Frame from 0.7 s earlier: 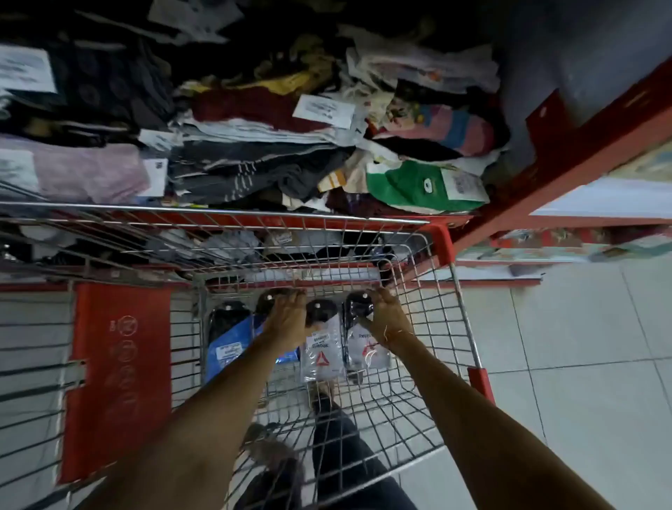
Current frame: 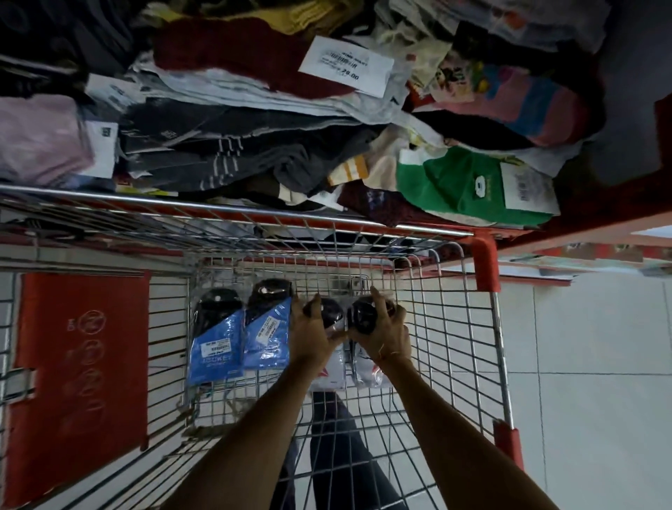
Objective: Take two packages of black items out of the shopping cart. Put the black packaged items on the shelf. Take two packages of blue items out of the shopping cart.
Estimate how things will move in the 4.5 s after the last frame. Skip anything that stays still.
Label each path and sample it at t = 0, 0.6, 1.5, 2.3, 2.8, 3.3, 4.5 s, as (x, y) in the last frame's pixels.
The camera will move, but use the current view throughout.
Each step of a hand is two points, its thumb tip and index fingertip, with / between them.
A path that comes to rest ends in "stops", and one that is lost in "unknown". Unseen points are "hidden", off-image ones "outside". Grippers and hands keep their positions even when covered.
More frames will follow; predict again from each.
black and grey Reebok sock pack: (329, 342) (310, 342) hidden hidden hidden hidden hidden
black and grey Reebok sock pack: (368, 342) (390, 352) hidden hidden hidden hidden hidden
left hand: (354, 331)/(318, 295) (336, 343)/(302, 276) unknown
right hand: (342, 333)/(373, 288) (361, 345)/(399, 294) unknown

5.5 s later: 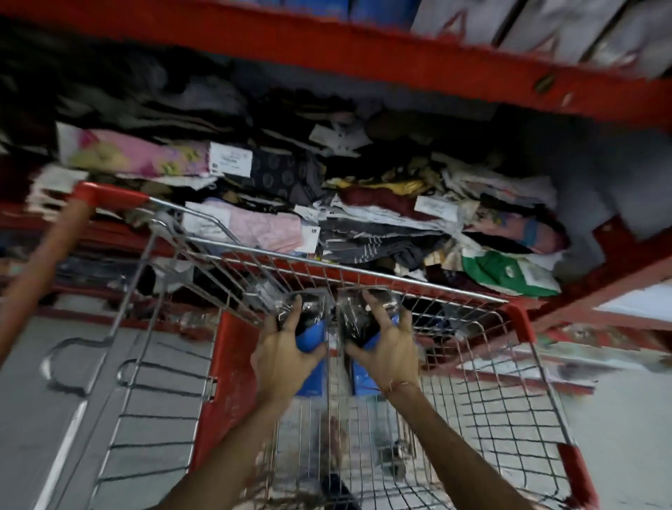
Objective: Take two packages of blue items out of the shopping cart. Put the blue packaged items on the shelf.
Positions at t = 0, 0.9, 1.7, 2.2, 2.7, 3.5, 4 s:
blue Jockey sock pack: (306, 343) outside outside outside outside outside outside
blue Jockey sock pack: (368, 342) outside outside outside outside stops
left hand: (329, 343)/(296, 296) outside outside outside outside outside (563, 9)/outside
right hand: (341, 343)/(366, 292) outside outside outside outside outside (591, 17)/outside

